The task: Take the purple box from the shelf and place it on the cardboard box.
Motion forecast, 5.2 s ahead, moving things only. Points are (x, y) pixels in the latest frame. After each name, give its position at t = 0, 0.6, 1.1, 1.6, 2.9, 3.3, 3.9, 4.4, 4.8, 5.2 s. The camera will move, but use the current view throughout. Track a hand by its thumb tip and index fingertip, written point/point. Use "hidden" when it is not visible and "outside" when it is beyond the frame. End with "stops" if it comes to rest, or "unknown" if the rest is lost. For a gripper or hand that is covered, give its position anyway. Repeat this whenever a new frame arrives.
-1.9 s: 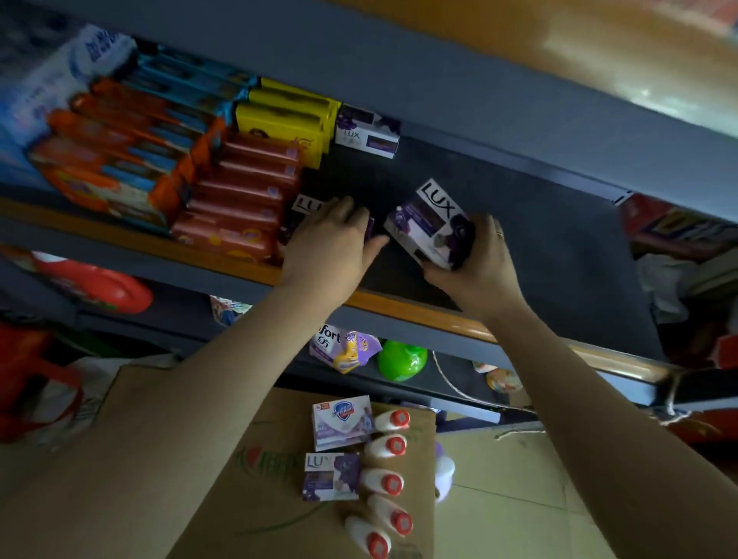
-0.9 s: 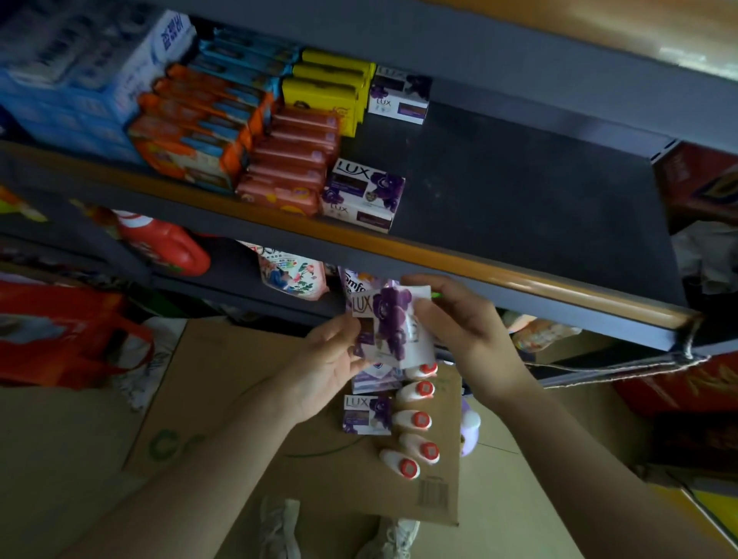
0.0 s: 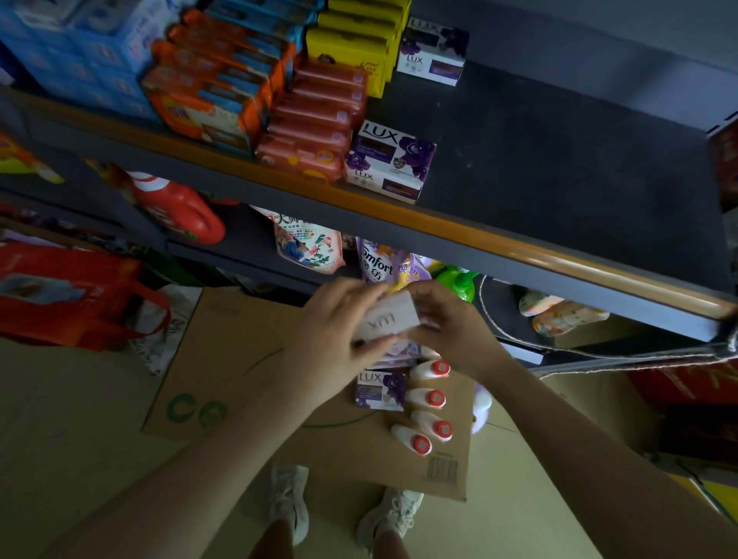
purple LUX soap box: (386, 317) (375, 394) (383, 387) stops
purple LUX soap box: (434, 52) (434, 52) (434, 52) (434, 52) (457, 225) (406, 270) (394, 305) (349, 318) (299, 281) (319, 333)
purple LUX soap box: (391, 161) (391, 161) (391, 161) (391, 161) (391, 161) (391, 161) (391, 161) (391, 161) (388, 154) (419, 143)
left hand: (394, 330)/(383, 277) (361, 380)/(358, 359) (368, 348)/(359, 326) (411, 154)/(406, 135) (459, 227)/(448, 211) (386, 258)/(405, 276) (410, 332)/(393, 284) (343, 287)/(342, 309) (291, 278)/(283, 288) (323, 331)/(316, 328)
right hand: (397, 334)/(400, 299) (419, 331)/(416, 330) (422, 306)/(412, 303) (467, 95)/(468, 79) (433, 265)/(480, 198) (437, 269)/(426, 246) (414, 341)/(410, 302) (395, 277)/(403, 320) (386, 176)/(423, 125) (397, 174)/(463, 132)

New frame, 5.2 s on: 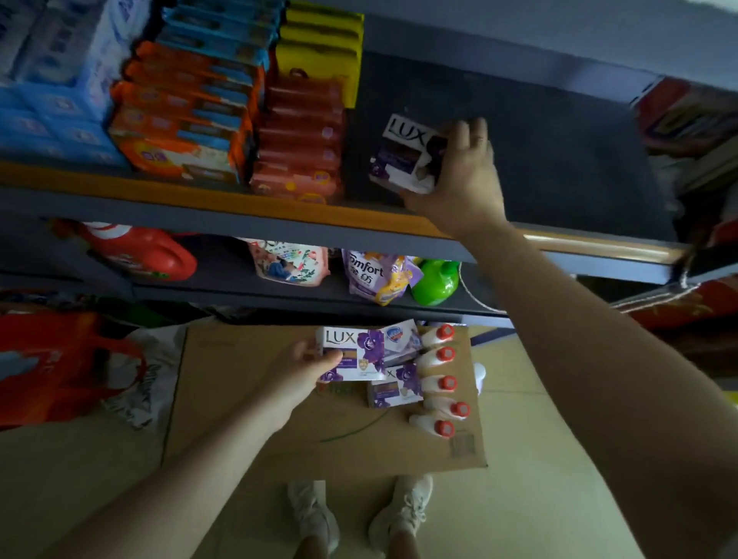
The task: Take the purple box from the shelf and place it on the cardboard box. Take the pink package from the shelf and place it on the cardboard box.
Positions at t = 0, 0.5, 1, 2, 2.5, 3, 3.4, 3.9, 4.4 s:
purple LUX soap box: (352, 354) (396, 382) (421, 385) (421, 385) (421, 385) hidden hidden hidden hidden
purple LUX soap box: (408, 154) (471, 349) (479, 354) (464, 394) (457, 394) (409, 383) (406, 376) stops
left hand: (343, 348)/(336, 347) (380, 380)/(372, 382) (398, 350)/(408, 352) (454, 409)/(443, 402) (424, 385)/(456, 418) (396, 379)/(378, 354) (394, 376)/(379, 366) (349, 349)/(334, 316) (230, 220)/(232, 168)
right hand: (390, 186)/(443, 137) (487, 346)/(444, 349) (458, 393)/(482, 341) (482, 386)/(478, 368) (502, 343)/(461, 366) (480, 365)/(460, 384) (454, 373)/(444, 379) (430, 324)/(420, 332) (313, 197)/(303, 163)

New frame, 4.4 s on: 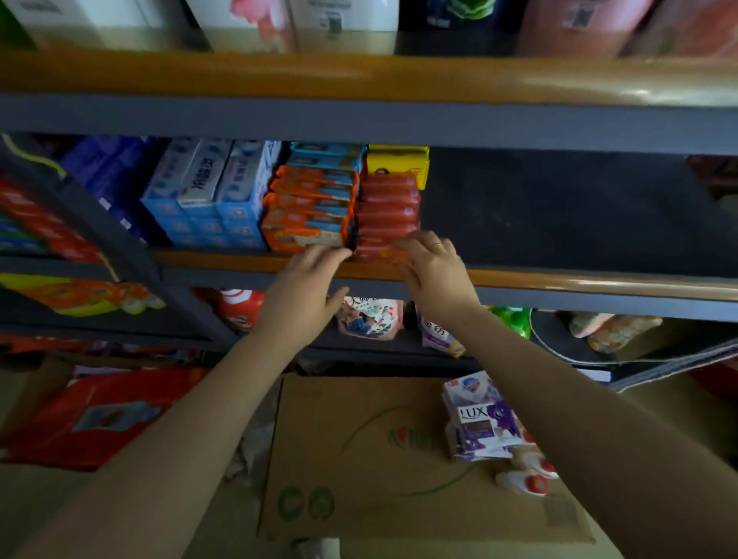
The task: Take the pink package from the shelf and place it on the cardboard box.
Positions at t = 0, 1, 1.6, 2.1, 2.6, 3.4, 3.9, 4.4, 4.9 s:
pink soap package: (381, 251) (396, 240) (404, 281) (396, 302) (368, 319) (162, 468) outside outside outside
left hand: (347, 282)/(348, 244) (375, 268)/(370, 240) (415, 292)/(408, 264) (395, 303)/(405, 286) (368, 311)/(379, 300) (73, 526)/(87, 508) outside outside outside
right hand: (406, 261)/(396, 236) (389, 242)/(401, 224) (420, 246)/(419, 265) (418, 268)/(414, 282) (393, 288)/(390, 290) (142, 476)/(151, 453) outside outside outside

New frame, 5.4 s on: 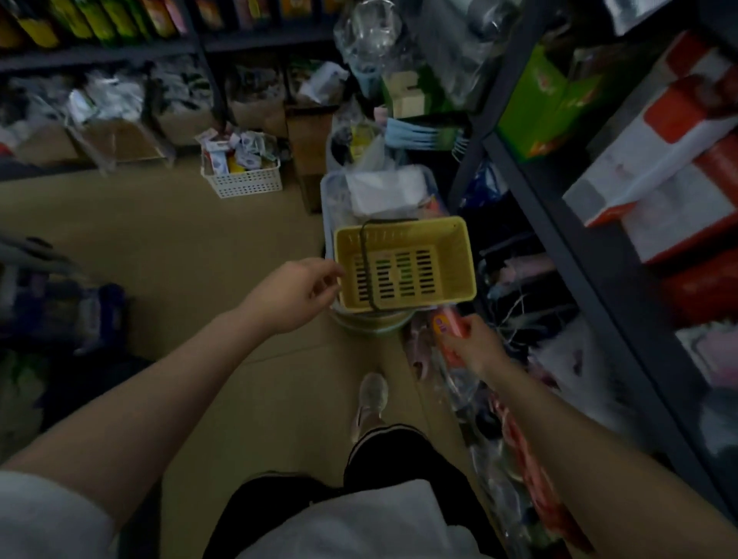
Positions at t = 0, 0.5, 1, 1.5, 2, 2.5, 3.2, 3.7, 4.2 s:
pink soap package: (450, 332) (398, 268) (374, 228) hidden hidden hidden hidden hidden hidden
left hand: (338, 283)/(346, 271) (348, 204)/(353, 201) (382, 208)/(394, 209) (481, 421)/(493, 437) outside unknown
right hand: (437, 333)/(450, 329) (394, 274)/(402, 277) (428, 265)/(423, 264) outside outside unknown

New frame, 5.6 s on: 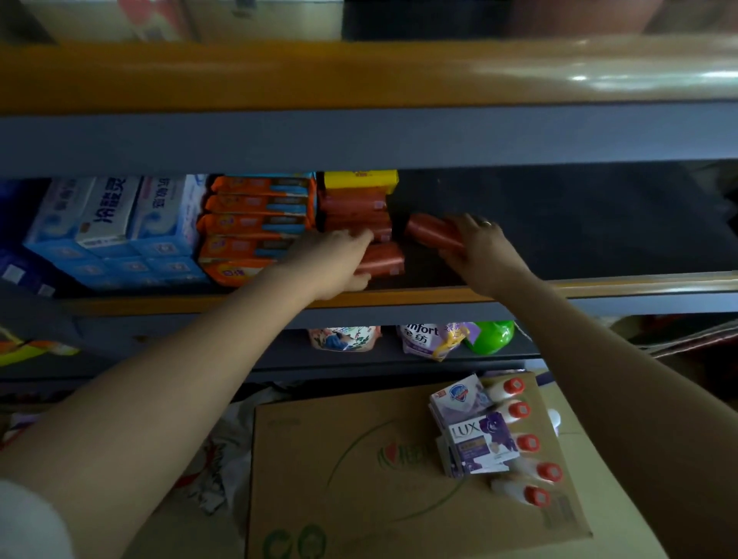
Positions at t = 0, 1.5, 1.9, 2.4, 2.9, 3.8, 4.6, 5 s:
pink soap package: (378, 259) (367, 433) (375, 434) (403, 419) (398, 413) stops
pink soap package: (436, 232) (425, 435) (405, 476) (423, 440) (412, 439) stops
pink soap package: (357, 224) (357, 224) (357, 224) (357, 224) (357, 224) (384, 238) (480, 254) (461, 354)
pink soap package: (353, 202) (353, 202) (353, 202) (353, 202) (353, 202) (373, 209) (397, 247) (386, 337)
left hand: (370, 270)/(369, 234) (372, 420)/(374, 420) (381, 442)/(374, 420) (402, 423)/(405, 412) (388, 413)/(394, 386) (336, 213)/(354, 199) (402, 265)/(399, 229) (369, 321)/(397, 310)
right hand: (443, 249)/(448, 213) (421, 456)/(414, 440) (397, 480)/(406, 477) (418, 458)/(418, 461) (404, 444)/(397, 455) (393, 256)/(386, 219) (479, 260)/(479, 260) (439, 365)/(465, 334)

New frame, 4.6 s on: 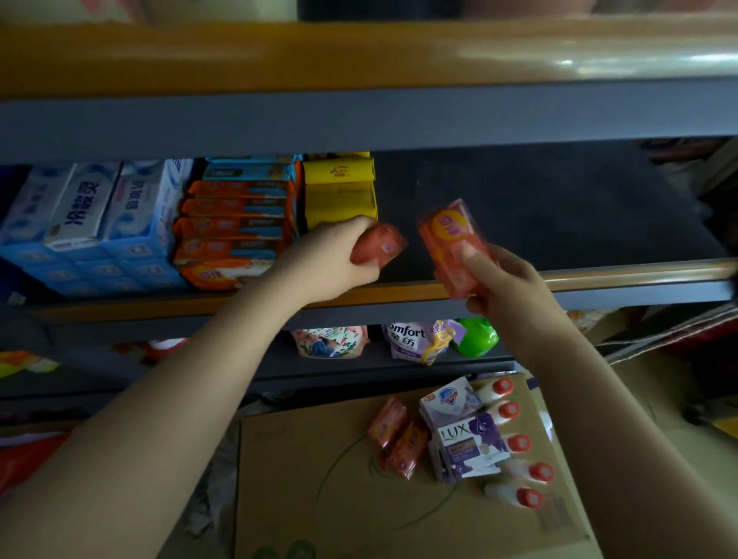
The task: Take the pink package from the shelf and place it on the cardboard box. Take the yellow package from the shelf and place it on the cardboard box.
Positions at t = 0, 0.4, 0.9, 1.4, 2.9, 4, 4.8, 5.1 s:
pink soap package: (457, 247) (440, 345) (428, 379) (416, 457) (428, 502) stops
pink soap package: (377, 244) (367, 334) (357, 378) (362, 455) (390, 494) stops
yellow soap package: (341, 204) (341, 204) (341, 204) (341, 204) (341, 204) (339, 230) (276, 255) (284, 278)
yellow soap package: (339, 172) (339, 172) (339, 172) (339, 172) (339, 172) (339, 172) (339, 187) (333, 211)
left hand: (381, 261)/(377, 226) (348, 317)/(378, 306) (362, 398)/(352, 360) (365, 430)/(376, 444) (314, 378)/(321, 349) (289, 260)/(289, 213) (264, 234)/(261, 239) (269, 260)/(253, 249)
right hand: (456, 253)/(456, 252) (419, 358)/(443, 324) (424, 390)/(425, 386) (415, 445)/(403, 448) (363, 386)/(356, 397) (343, 250)/(350, 206) (339, 213)/(345, 163) (345, 237)/(348, 194)

